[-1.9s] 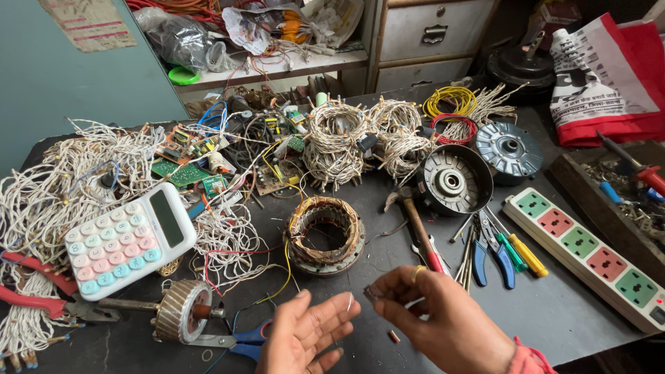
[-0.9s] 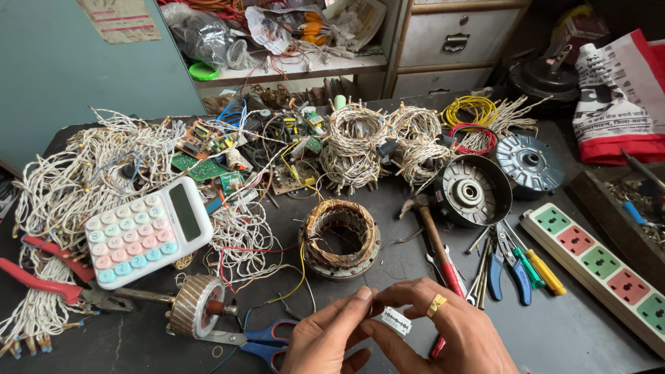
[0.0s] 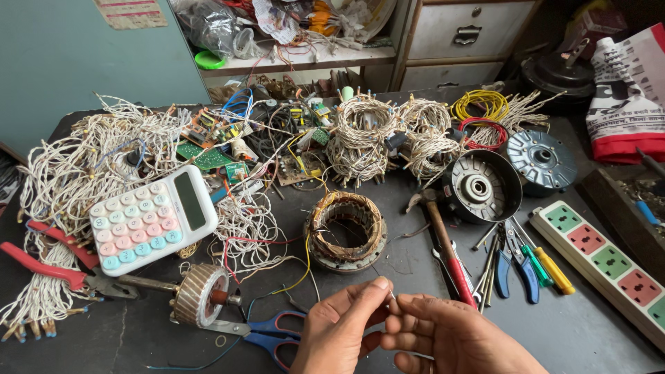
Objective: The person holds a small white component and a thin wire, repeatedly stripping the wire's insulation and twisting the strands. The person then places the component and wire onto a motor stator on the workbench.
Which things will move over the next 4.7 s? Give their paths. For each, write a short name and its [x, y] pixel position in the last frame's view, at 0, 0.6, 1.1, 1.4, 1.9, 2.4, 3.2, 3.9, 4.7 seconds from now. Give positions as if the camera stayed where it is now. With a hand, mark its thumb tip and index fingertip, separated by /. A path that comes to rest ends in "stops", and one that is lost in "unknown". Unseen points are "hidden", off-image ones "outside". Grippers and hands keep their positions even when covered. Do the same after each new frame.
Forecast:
small silver razor blade: [399, 311] [399, 311] [399, 311] [399, 311] [399, 311] [399, 311] hidden hidden [403, 324]
thin wire with pale tip: [392, 295] [389, 296] [386, 292] [392, 294] [389, 285] [381, 273] [375, 276] [373, 291] [367, 291]
left hand: [380, 284]/[388, 299] [380, 278]/[386, 299] [371, 277]/[387, 294] [378, 281]/[387, 293] [378, 281]/[389, 286] [381, 277]/[391, 289] [377, 279]/[382, 285] [379, 302]/[370, 282] [372, 303]/[359, 280]
right hand: [410, 293]/[393, 309] [399, 322]/[402, 300] [396, 301]/[389, 303] [412, 297]/[394, 307] [402, 305]/[407, 294] [411, 311]/[419, 287] [407, 322]/[412, 285] [399, 319]/[407, 299] [414, 332]/[398, 301]

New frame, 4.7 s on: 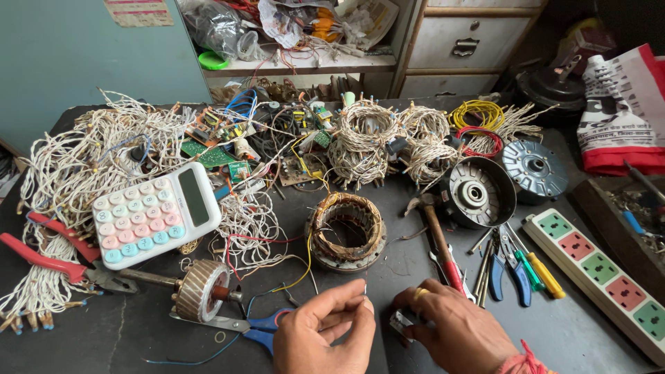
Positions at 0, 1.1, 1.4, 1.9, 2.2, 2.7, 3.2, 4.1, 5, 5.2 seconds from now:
small silver razor blade: [400, 323] [404, 285] [405, 274] [374, 285] [373, 288] [372, 286] [372, 285] hidden [401, 263] [392, 265]
thin wire with pale tip: [366, 290] [362, 289] [363, 293] [370, 285] [370, 285] [378, 298] [372, 286] [382, 299] [372, 290] [370, 293]
left hand: [371, 301]/[358, 279] [371, 303]/[356, 278] [374, 305]/[360, 284] [289, 259]/[374, 293] [281, 262]/[373, 291] [296, 265]/[377, 305] [275, 264]/[377, 296] [278, 270]/[379, 308] [382, 299]/[383, 300] [374, 310]/[364, 300]
right hand: [410, 331]/[395, 301] [410, 324]/[414, 299] [423, 283]/[415, 263] [389, 298]/[382, 282] [388, 302]/[382, 289] [399, 316]/[391, 299] [398, 302]/[382, 283] [397, 316]/[381, 301] [408, 281]/[407, 267] [398, 279]/[392, 274]

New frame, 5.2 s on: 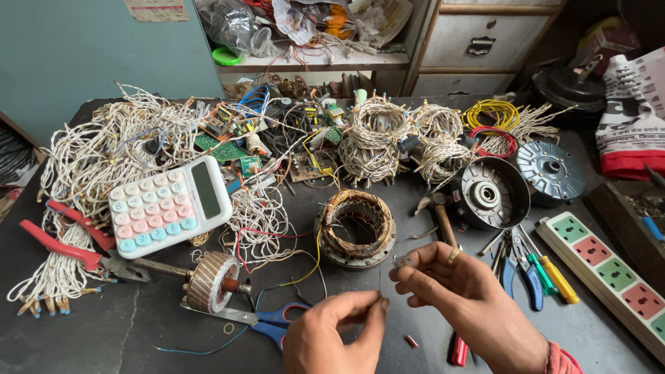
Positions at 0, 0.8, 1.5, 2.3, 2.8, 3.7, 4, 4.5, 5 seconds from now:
small silver razor blade: [402, 263] [385, 265] [393, 267] [400, 270] [405, 273] [393, 294] [407, 279] [389, 290] [397, 295]
thin wire with pale tip: [379, 290] [380, 304] [378, 295] [378, 300] [372, 299] [379, 297] [380, 296] [379, 297] [382, 293]
left hand: [383, 307]/[373, 297] [378, 325]/[379, 319] [367, 296]/[371, 291] [295, 264]/[384, 303] [295, 268]/[368, 315] [278, 265]/[370, 314] [311, 275]/[369, 286] [304, 272]/[368, 289] [293, 273]/[368, 298]
right hand: [408, 277]/[403, 272] [388, 272]/[388, 275] [395, 278]/[394, 276] [390, 318]/[380, 300] [410, 295]/[406, 277] [405, 313]/[401, 294] [413, 296]/[408, 283] [390, 307]/[386, 294] [403, 311]/[399, 297]

